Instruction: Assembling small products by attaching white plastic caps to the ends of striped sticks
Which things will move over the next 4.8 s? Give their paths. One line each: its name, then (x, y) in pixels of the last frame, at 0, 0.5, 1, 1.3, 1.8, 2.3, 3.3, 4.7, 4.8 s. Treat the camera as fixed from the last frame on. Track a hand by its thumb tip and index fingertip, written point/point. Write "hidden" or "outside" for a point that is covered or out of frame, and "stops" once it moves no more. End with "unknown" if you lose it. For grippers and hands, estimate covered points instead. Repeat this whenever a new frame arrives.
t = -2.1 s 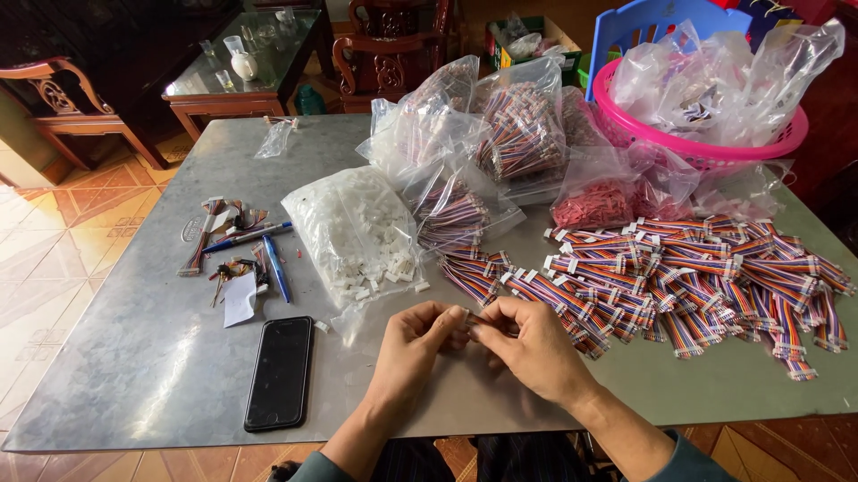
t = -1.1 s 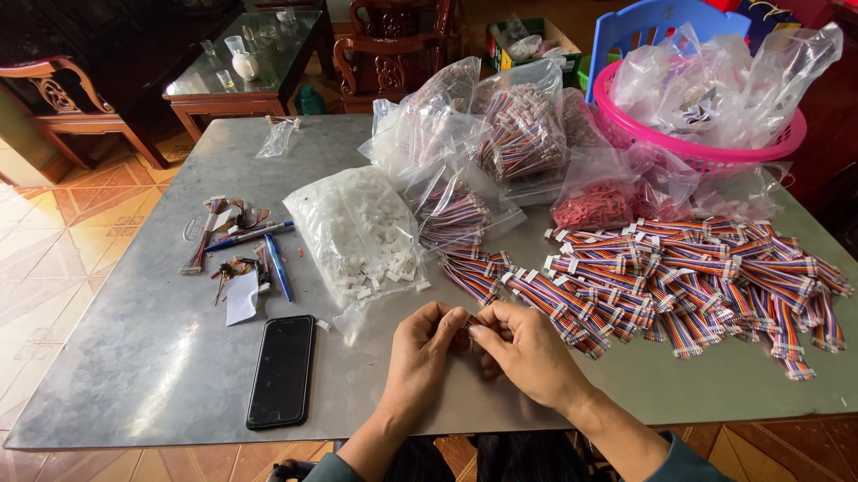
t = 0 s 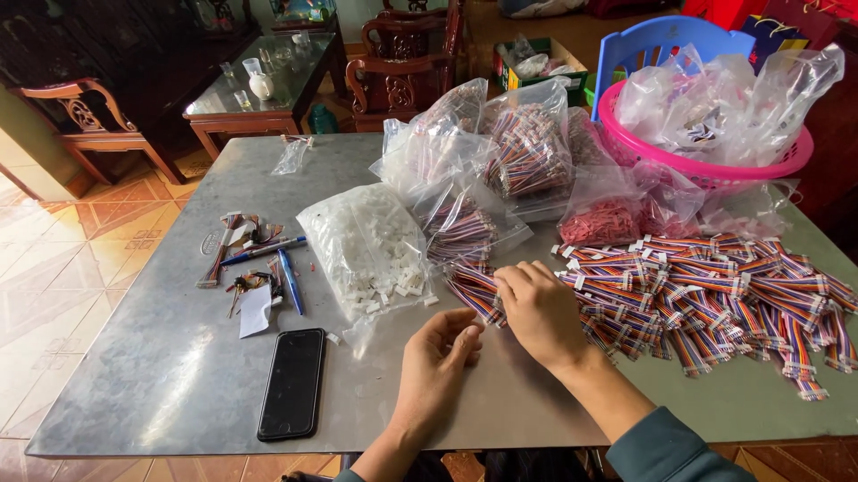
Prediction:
striped ribbon cable: (496, 301) (455, 300) (463, 316) (434, 311) (488, 312) (491, 348) (494, 377) (502, 332) (499, 334)
left hand: (473, 329)/(478, 317) (458, 323)/(461, 315) (470, 344)/(457, 320) (425, 339)/(429, 298) (484, 340)/(466, 315) (489, 369)/(478, 327) (486, 346)/(476, 349) (435, 327)/(433, 296) (421, 333)/(430, 314)
right hand: (498, 278)/(497, 279) (484, 331)/(477, 325) (468, 329)/(469, 301) (473, 321)/(477, 287) (477, 338)/(471, 344) (480, 335)/(480, 345) (473, 361)/(472, 369) (488, 326)/(491, 343) (486, 331)/(491, 348)

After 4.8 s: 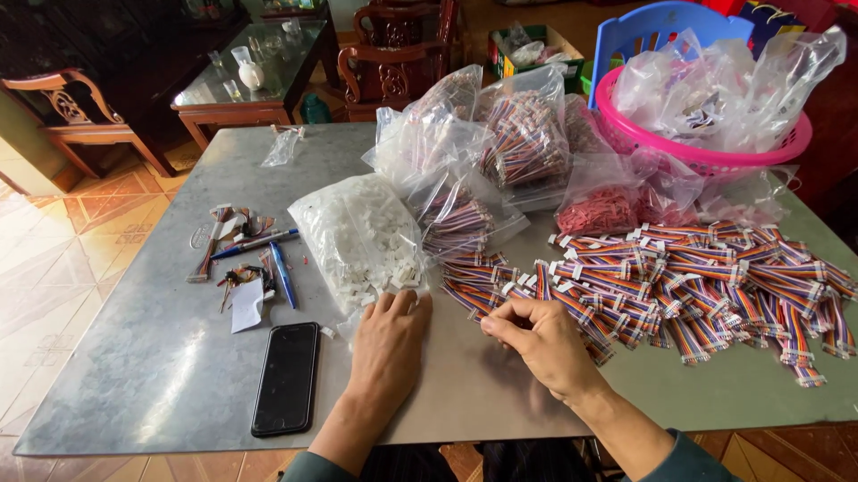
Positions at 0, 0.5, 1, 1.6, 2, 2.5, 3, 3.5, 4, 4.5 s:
small white plastic cap: hidden (425, 314) (465, 317) (466, 321) (472, 327) (477, 330) (470, 332) (473, 333) (471, 333) (466, 329)
left hand: (416, 325)/(426, 306) (443, 320)/(442, 308) (457, 313)/(464, 310) (460, 315)/(467, 313) (464, 320)/(470, 316) (471, 335)/(471, 318) (466, 337)/(469, 324) (467, 338)/(472, 324) (467, 336)/(473, 323) (461, 318)/(465, 338)
right hand: (483, 322)/(488, 339) (487, 323)/(484, 334) (481, 324)/(479, 333) (480, 325)/(479, 335) (480, 327)/(485, 345) (484, 338)/(490, 348) (487, 330)/(479, 344) (483, 328)/(477, 338) (479, 341)/(483, 350) (472, 340)/(475, 339)

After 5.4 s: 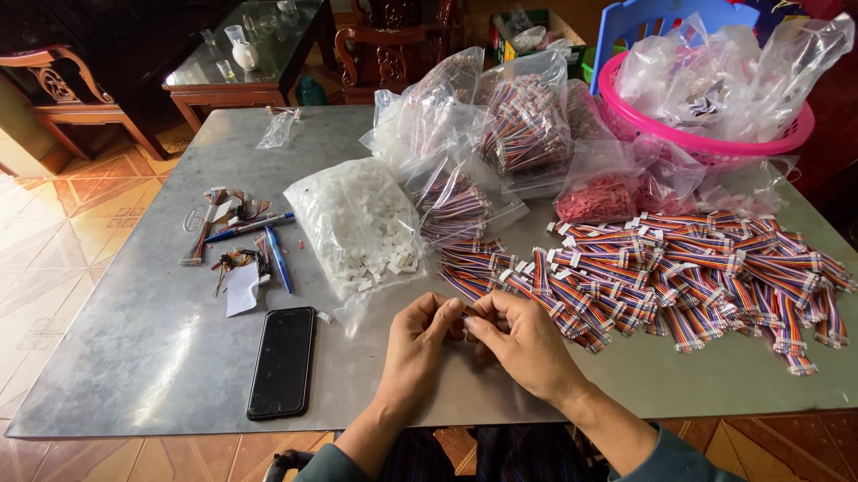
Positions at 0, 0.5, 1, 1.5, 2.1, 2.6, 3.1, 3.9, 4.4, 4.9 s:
striped ribbon cable: (477, 316) (478, 318) (550, 261) hidden hidden hidden hidden hidden hidden hidden
striped ribbon cable: hidden hidden hidden (468, 276) (463, 291) (478, 296) (490, 323) (482, 350) (472, 318) (473, 315)
small white plastic cap: (464, 309) (465, 310) (531, 259) hidden hidden hidden hidden hidden hidden hidden
left hand: (458, 303)/(456, 324) (457, 304)/(457, 323) (453, 299)/(458, 292) (459, 303)/(450, 302) (462, 306)/(464, 317) (477, 326)/(481, 331) (477, 337)/(481, 337) (471, 314)/(466, 318) (455, 307)/(452, 320) (379, 291)/(373, 254)
right hand: (466, 318)/(467, 330) (463, 321)/(474, 340) (532, 269)/(541, 250) (482, 298)/(475, 287) (472, 297)/(462, 306) (467, 314)/(470, 321) (477, 310)/(481, 316) (464, 327)/(474, 339) (460, 318)/(454, 324) (464, 308)/(463, 325)

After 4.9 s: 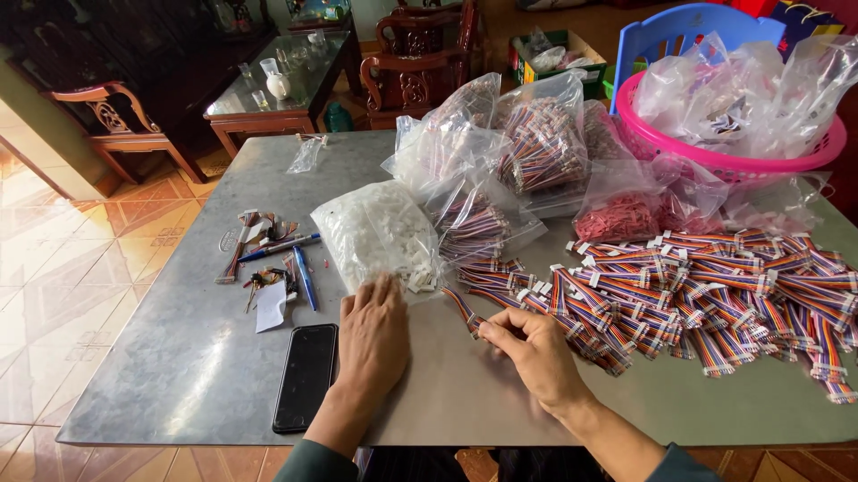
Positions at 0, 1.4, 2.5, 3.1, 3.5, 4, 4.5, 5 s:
striped ribbon cable: (491, 333) (500, 328) (507, 322) (498, 331) (499, 332) (500, 334) (501, 338) (504, 343)
small white plastic cap: hidden (435, 325) (468, 322) (477, 322) (478, 323) (484, 330) (487, 334) (490, 338)
left hand: (400, 309)/(394, 273) (448, 329)/(442, 318) (474, 330)/(473, 316) (470, 321)/(481, 307) (473, 322)/(486, 311) (477, 326)/(489, 319) (480, 331)/(492, 325) (483, 342)/(489, 325)
right hand: (482, 327)/(481, 343) (494, 325)/(493, 335) (501, 321)/(507, 338) (491, 330)/(486, 338) (489, 332)/(488, 341) (496, 332)/(497, 352) (498, 334)/(502, 357) (496, 341)/(501, 358)

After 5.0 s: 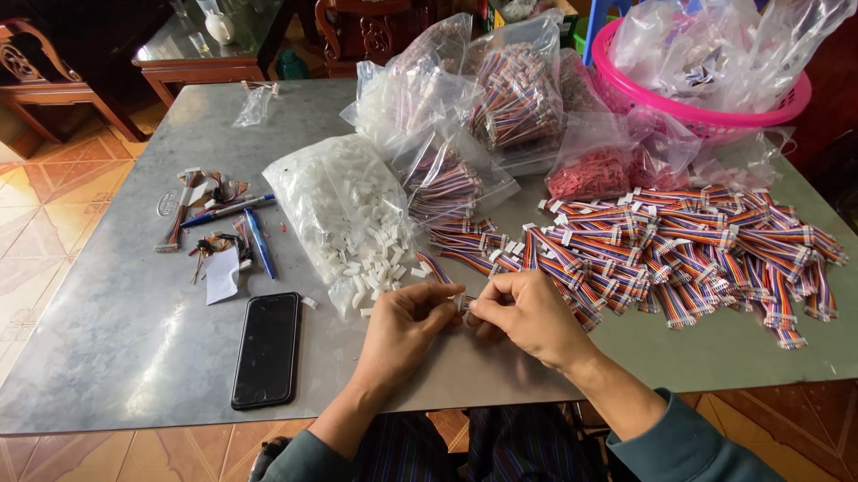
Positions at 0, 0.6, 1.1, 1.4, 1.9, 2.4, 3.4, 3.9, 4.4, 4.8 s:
striped ribbon cable: (434, 268) (434, 268) (434, 268) (434, 268) (434, 268) (434, 268) (434, 268) (437, 276) (450, 276) (452, 282)
left hand: (454, 307)/(460, 289) (453, 307)/(460, 289) (453, 308)/(460, 291) (451, 307)/(458, 289) (453, 307)/(460, 290) (451, 291)/(454, 312) (447, 290)/(437, 319) (419, 280)/(424, 300) (467, 300)/(468, 302) (455, 313)/(455, 316)
right hand: (468, 305)/(473, 322) (471, 306)/(475, 317) (467, 307)/(468, 318) (468, 310)/(470, 320) (469, 302)/(469, 313) (459, 300)/(461, 317) (454, 305)/(458, 320) (435, 296)/(450, 275) (472, 288)/(481, 259) (459, 302)/(462, 317)

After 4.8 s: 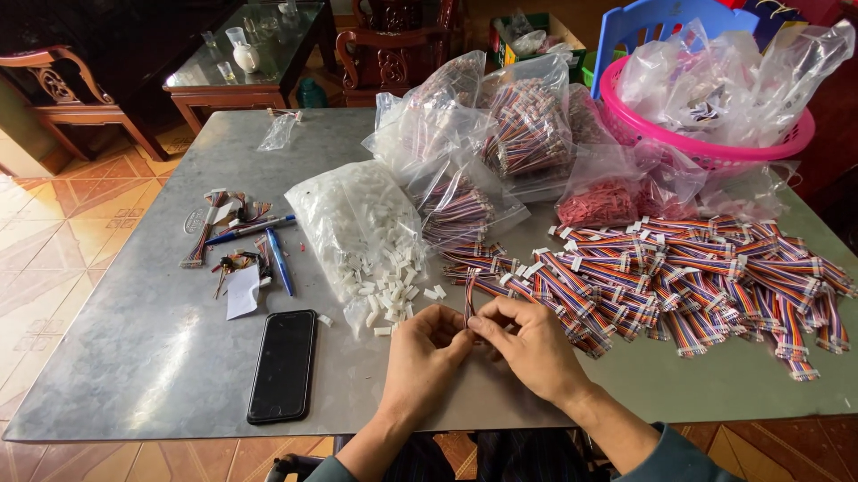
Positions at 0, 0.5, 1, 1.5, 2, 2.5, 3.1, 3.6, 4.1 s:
striped ribbon cable: (469, 303) (487, 315) (480, 303) (486, 307) (497, 329) (485, 357) (493, 364) (475, 334) (488, 317)
left hand: (467, 334)/(467, 336) (480, 342)/(476, 343) (480, 334)/(482, 332) (485, 340)/(476, 360) (482, 341)/(484, 337) (480, 323)/(471, 328) (481, 323)/(480, 328) (462, 322)/(457, 334) (427, 300)/(431, 283)
right hand: (471, 322)/(474, 337) (494, 299)/(487, 315) (470, 323)/(464, 322) (474, 322)/(475, 326) (487, 313)/(491, 320) (469, 335)/(478, 352) (469, 336)/(476, 348) (470, 331)/(468, 344) (479, 316)/(480, 330)

